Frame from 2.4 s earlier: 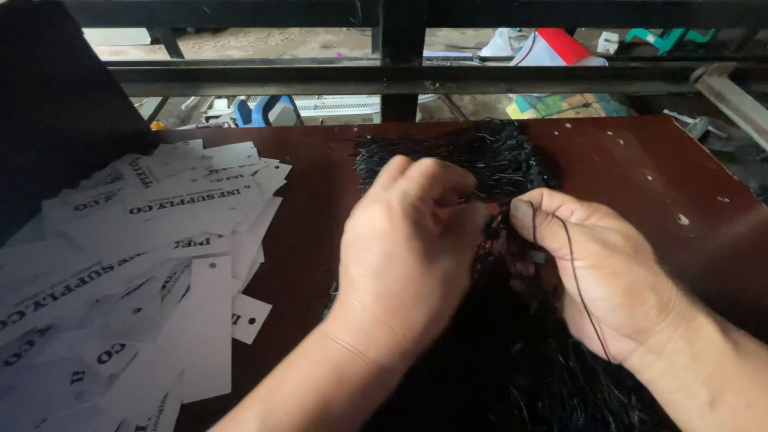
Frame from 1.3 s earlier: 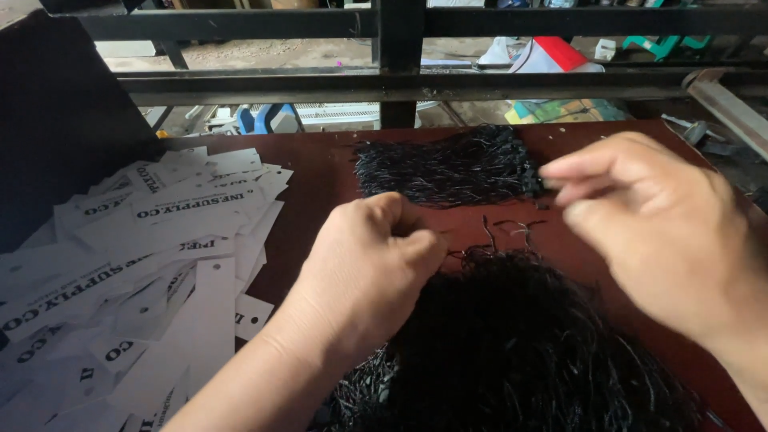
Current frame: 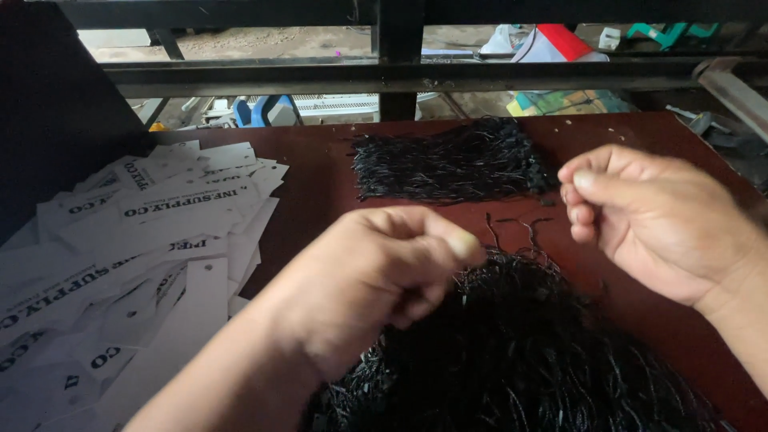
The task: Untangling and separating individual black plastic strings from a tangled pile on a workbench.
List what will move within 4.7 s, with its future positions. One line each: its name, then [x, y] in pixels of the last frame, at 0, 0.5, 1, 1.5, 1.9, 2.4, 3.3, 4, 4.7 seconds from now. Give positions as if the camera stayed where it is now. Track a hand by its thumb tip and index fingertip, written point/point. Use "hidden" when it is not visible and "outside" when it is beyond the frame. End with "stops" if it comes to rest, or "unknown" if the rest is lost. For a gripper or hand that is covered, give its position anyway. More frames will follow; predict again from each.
black plastic tag string: [522, 218] [464, 198] [456, 160] [454, 162] hidden hidden hidden hidden hidden
left hand: [457, 256]/[472, 259] [362, 199]/[350, 218] [365, 167]/[368, 166] [364, 172]/[367, 163] [379, 207]/[355, 244] [410, 255]/[391, 261] [375, 294]/[372, 284] [409, 281]/[382, 271] [439, 247]/[452, 234]
right hand: [577, 185]/[568, 180] [570, 186]/[565, 189] [541, 149]/[540, 147] [544, 151]/[541, 144] [573, 183]/[578, 162] [563, 196]/[558, 181] [563, 196]/[557, 182] [566, 196]/[559, 182] [489, 237]/[474, 222]

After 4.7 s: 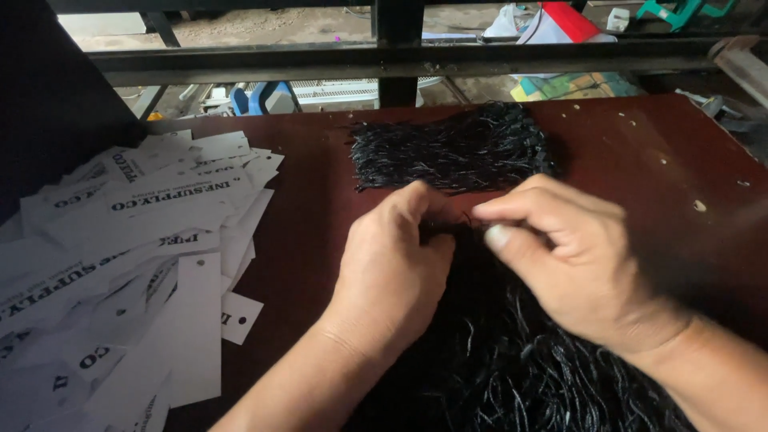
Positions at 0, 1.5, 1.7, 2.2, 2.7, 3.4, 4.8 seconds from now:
black plastic tag string: [468, 221] [451, 241] [450, 223] [453, 223] [463, 233] [511, 226] [483, 206]
left hand: [439, 239]/[453, 226] [411, 262]/[445, 249] [408, 259]/[441, 242] [424, 250]/[453, 222] [427, 261]/[448, 245] [423, 267]/[446, 246] [402, 183]/[393, 217]
right hand: [492, 230]/[476, 214] [451, 251]/[440, 238] [465, 231]/[450, 231] [481, 223]/[481, 229] [484, 241]/[480, 246] [554, 240]/[541, 231] [581, 224]/[569, 229]

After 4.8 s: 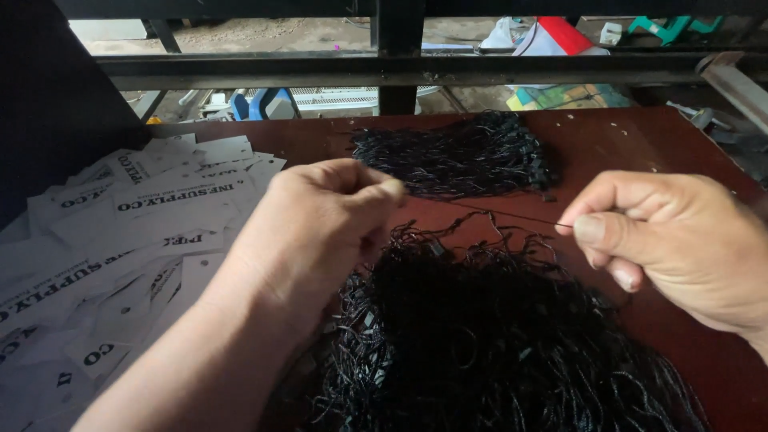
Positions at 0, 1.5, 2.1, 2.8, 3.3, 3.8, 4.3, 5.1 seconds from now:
black plastic tag string: hidden hidden hidden hidden hidden hidden [570, 241] [552, 234]
left hand: [404, 186]/[396, 219] [350, 146]/[340, 136] [407, 264]/[405, 275] [401, 256]/[382, 272] [393, 256]/[380, 271] [430, 226]/[415, 231] [389, 215]/[389, 227] [500, 256]/[465, 210]
right hand: [576, 229]/[565, 234] [575, 149]/[569, 132] [501, 262]/[507, 277] [525, 274]/[507, 260] [542, 263]/[526, 242] [558, 269]/[534, 241] [566, 234]/[556, 245] [544, 224]/[529, 214]

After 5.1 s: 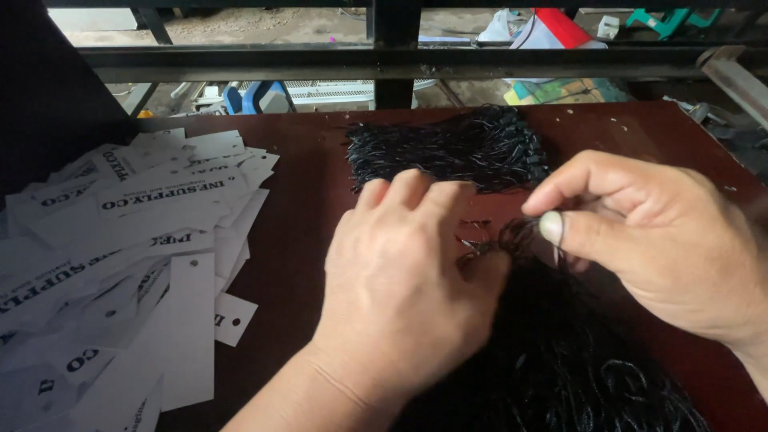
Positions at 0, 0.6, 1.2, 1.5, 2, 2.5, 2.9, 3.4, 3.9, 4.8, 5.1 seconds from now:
black plastic tag string: [552, 234] [541, 214] [518, 224] [485, 231] [495, 243] [496, 248] [510, 237] [513, 201] [451, 204] [454, 151] [449, 155]
left hand: [499, 259]/[463, 210] [455, 250]/[456, 279] [490, 223]/[481, 244] [474, 218]/[468, 244] [483, 245]/[470, 271] [479, 246]/[446, 274] [549, 253]/[489, 165] [464, 214]/[468, 222] [340, 224]/[352, 245] [355, 159]/[357, 161] [356, 160]/[362, 162]
right hand: [544, 224]/[528, 214] [540, 196]/[540, 206] [509, 223]/[507, 213] [530, 218]/[515, 207] [504, 239]/[497, 234] [503, 250]/[498, 247] [516, 238]/[508, 230] [561, 181]/[557, 181] [561, 200]/[548, 196] [550, 143]/[542, 147] [540, 145]/[529, 143]

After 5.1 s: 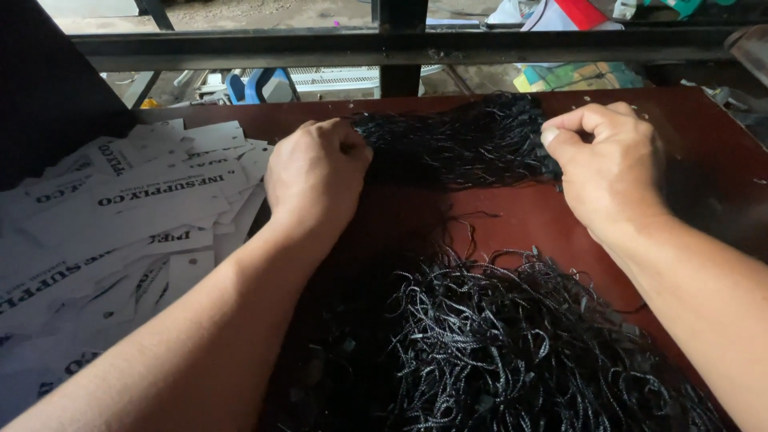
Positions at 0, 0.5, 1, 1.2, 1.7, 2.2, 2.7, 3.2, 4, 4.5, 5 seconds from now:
black plastic tag string: hidden hidden hidden hidden hidden [501, 225] [528, 226] [526, 226] [571, 222] [545, 224] [578, 227]
left hand: [360, 152]/[366, 155] [438, 241]/[396, 256] [394, 249]/[386, 231] [396, 253]/[369, 254] [442, 239]/[457, 229] [385, 258]/[415, 254] [376, 259]/[380, 261] [501, 248]/[507, 263] [421, 214]/[422, 228] [581, 283]/[591, 240] [500, 360]/[538, 242]
right hand: [556, 135]/[544, 133] [517, 235]/[500, 214] [513, 240]/[513, 246] [512, 240]/[512, 248] [469, 244]/[454, 241] [515, 220]/[517, 203] [566, 227]/[573, 219] [549, 203]/[560, 189] [614, 184]/[610, 173] [547, 213]/[547, 202] [603, 180]/[608, 174]

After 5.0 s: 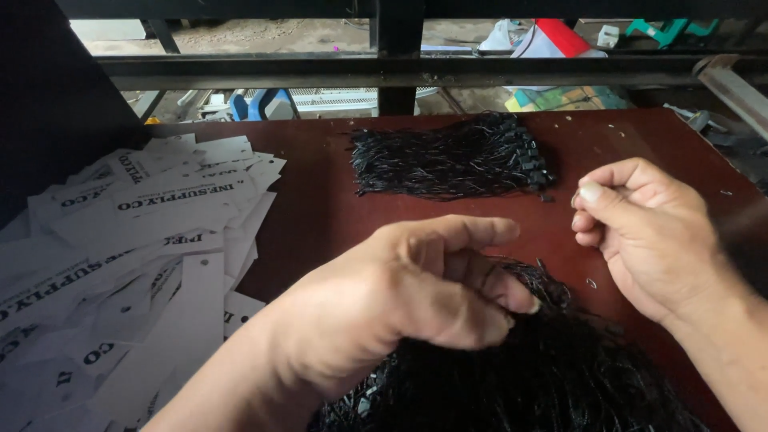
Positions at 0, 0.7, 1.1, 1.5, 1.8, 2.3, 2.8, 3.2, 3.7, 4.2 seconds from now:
black plastic tag string: [562, 234] [556, 244] [509, 230] [513, 204] [503, 182] [526, 185] [450, 174] [454, 160] hidden hidden
left hand: [485, 329]/[520, 240] [512, 336]/[564, 288] [498, 223]/[474, 255] [520, 222]/[510, 234] [456, 181]/[419, 219] [481, 185]/[500, 205] [352, 166]/[352, 182] [354, 169]/[368, 168] [318, 147]/[304, 146] [406, 262]/[391, 238]
right hand: [582, 191]/[587, 186] [568, 202]/[572, 200] [543, 196]/[546, 195] [521, 186]/[519, 178] [569, 176]/[566, 170] [567, 173]/[567, 167] [552, 178]/[550, 174] [547, 156]/[541, 155] [587, 154]/[583, 141] [504, 262]/[481, 236]

